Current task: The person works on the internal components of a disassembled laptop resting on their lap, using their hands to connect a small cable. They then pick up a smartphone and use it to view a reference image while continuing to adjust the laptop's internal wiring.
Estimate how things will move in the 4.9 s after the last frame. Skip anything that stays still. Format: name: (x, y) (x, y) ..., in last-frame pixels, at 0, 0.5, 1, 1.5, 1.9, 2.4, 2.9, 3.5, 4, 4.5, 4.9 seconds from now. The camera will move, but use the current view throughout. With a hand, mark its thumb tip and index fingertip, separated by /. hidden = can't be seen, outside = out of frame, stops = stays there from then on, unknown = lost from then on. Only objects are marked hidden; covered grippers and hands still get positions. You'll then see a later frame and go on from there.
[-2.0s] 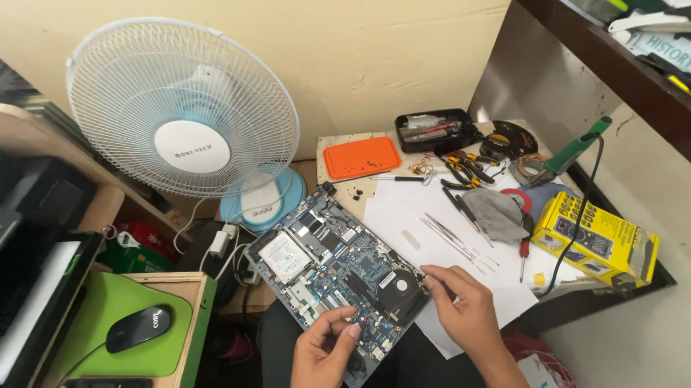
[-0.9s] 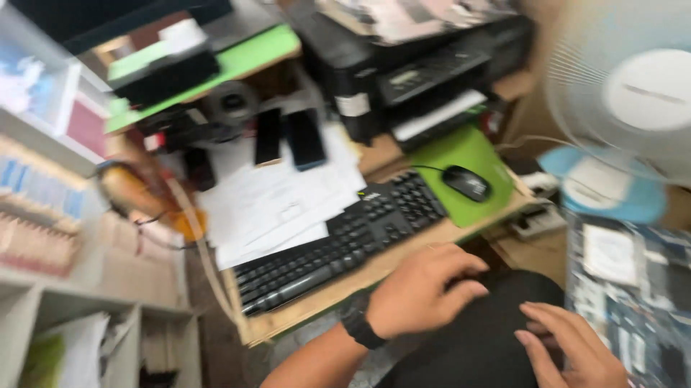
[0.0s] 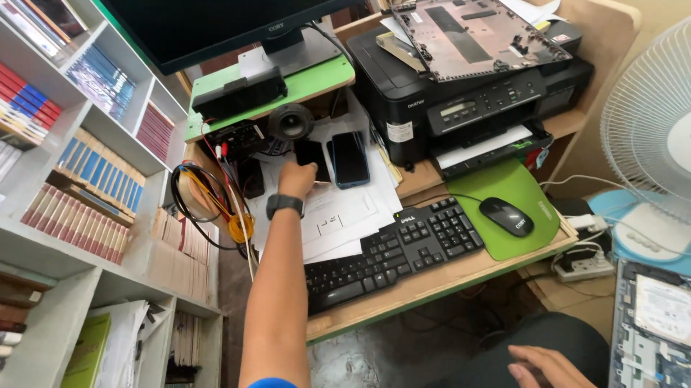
black smartphone with gold edges: (312, 161) (629, 331) outside outside outside outside outside outside outside outside outside
left hand: (313, 166)/(312, 176) (517, 334)/(517, 296) outside outside outside outside outside outside outside outside outside
right hand: (510, 366)/(499, 349) (566, 386)/(578, 335) outside outside outside outside outside outside outside outside outside

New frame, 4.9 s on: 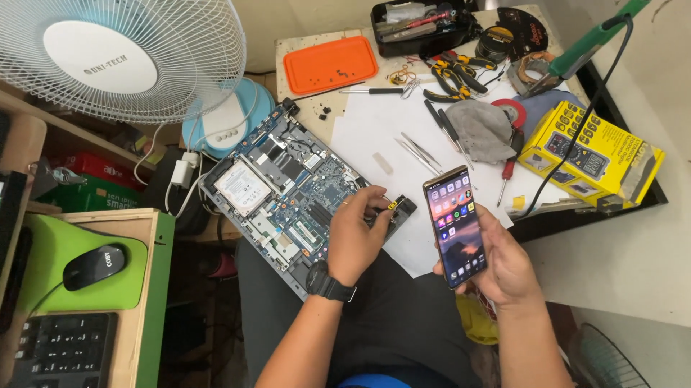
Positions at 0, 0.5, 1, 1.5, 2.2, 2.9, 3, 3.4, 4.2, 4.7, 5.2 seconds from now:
black smartphone with gold edges: (456, 226) (426, 223) (421, 223) (420, 243) (428, 222) (408, 237) (406, 239) (416, 233) (435, 229) (445, 228) (428, 230)
left hand: (388, 214)/(385, 193) (390, 213)/(388, 196) (391, 213)/(394, 203) (386, 213)/(385, 214) (381, 207)/(385, 198) (378, 209)/(381, 185) (384, 208)/(380, 187) (392, 232)/(381, 181) (379, 221)/(362, 179) (393, 214)/(389, 202) (385, 213)/(385, 204)
right hand: (496, 224)/(456, 209) (463, 227)/(427, 202) (447, 272)/(427, 205) (453, 253)/(418, 219) (433, 281)/(430, 199) (421, 267)/(409, 214) (419, 268)/(407, 215) (438, 240)/(415, 209) (462, 222)/(426, 206) (477, 220)/(438, 205) (459, 229)/(425, 207)

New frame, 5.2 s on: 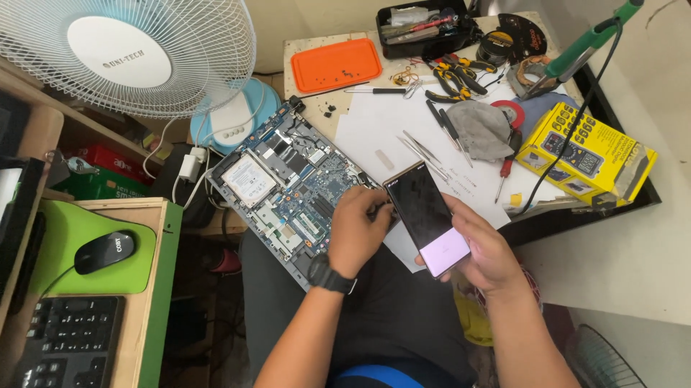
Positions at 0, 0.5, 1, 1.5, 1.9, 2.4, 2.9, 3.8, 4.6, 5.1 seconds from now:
black smartphone with gold edges: (428, 220) (412, 233) (410, 237) (408, 237) (408, 237) (401, 233) (402, 234) (410, 234) (425, 227) (422, 230)
left hand: (386, 205)/(386, 197) (373, 207)/(378, 190) (375, 207)/(382, 195) (369, 204)/(378, 193) (367, 204)/(377, 194) (369, 205)/(373, 188) (371, 204)/(375, 188) (366, 206)/(380, 190) (385, 210)/(382, 199) (384, 211)/(379, 221)
right hand: (457, 219)/(425, 198) (439, 230)/(407, 212) (427, 232)/(401, 232) (423, 236)/(400, 227) (428, 237)/(403, 218) (418, 259)/(404, 213) (402, 283)/(410, 203) (434, 241)/(421, 206) (466, 219)/(432, 196) (460, 218)/(430, 196)

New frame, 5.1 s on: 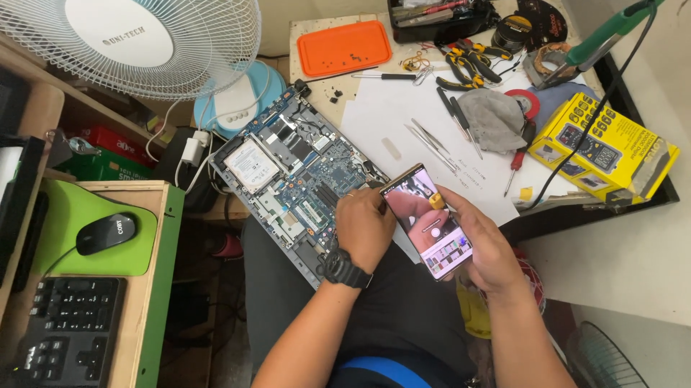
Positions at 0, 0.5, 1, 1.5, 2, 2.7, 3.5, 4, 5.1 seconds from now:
black smartphone with gold edges: (428, 222) (428, 225) (432, 227) (435, 229) (437, 229) (443, 228) stops
left hand: (389, 202)/(384, 211) (388, 204)/(383, 216) (390, 204)/(386, 213) (390, 205)/(387, 213) (393, 203)/(394, 202) (396, 199)/(394, 194) stops
right hand: (469, 211)/(437, 188) (474, 215)/(439, 189) (476, 221)/(441, 192) (479, 220)/(446, 192) (464, 243)/(451, 192) (471, 249)/(458, 191) stops

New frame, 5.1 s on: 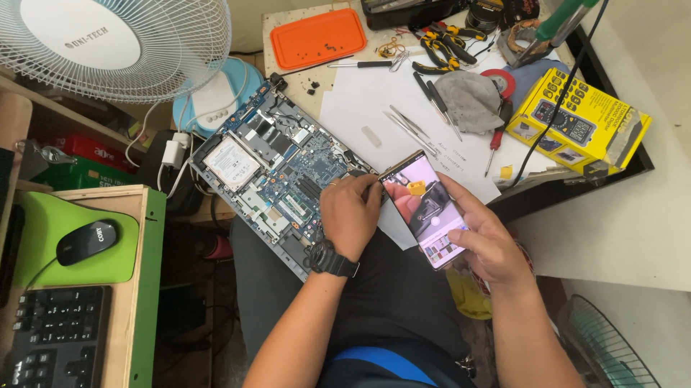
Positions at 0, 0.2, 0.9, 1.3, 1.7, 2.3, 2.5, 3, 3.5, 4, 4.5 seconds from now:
right hand: (450, 232)/(437, 172) (449, 231)/(438, 171) (446, 232)/(436, 171) (445, 237)/(435, 175) (445, 219)/(441, 171) (442, 219)/(439, 174) stops

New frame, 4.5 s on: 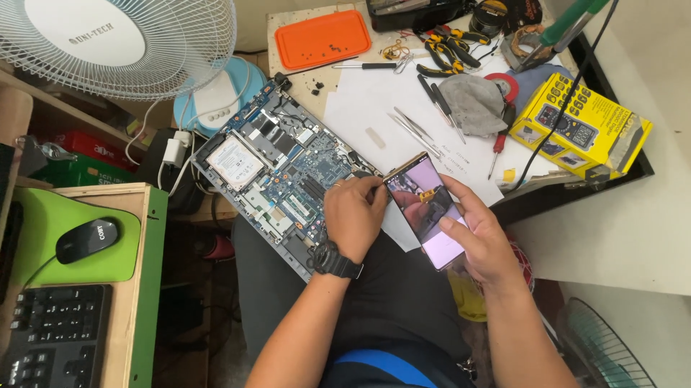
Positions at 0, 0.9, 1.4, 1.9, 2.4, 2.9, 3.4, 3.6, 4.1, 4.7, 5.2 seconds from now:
black smartphone with gold edges: (429, 211) (419, 176) (424, 159) (436, 130) stops
right hand: (444, 218)/(441, 174) (452, 174)/(440, 146) (468, 153)/(448, 127) (474, 129)/(461, 108) (473, 124)/(460, 106) (476, 127)/(462, 109) (475, 129)/(458, 116) stops

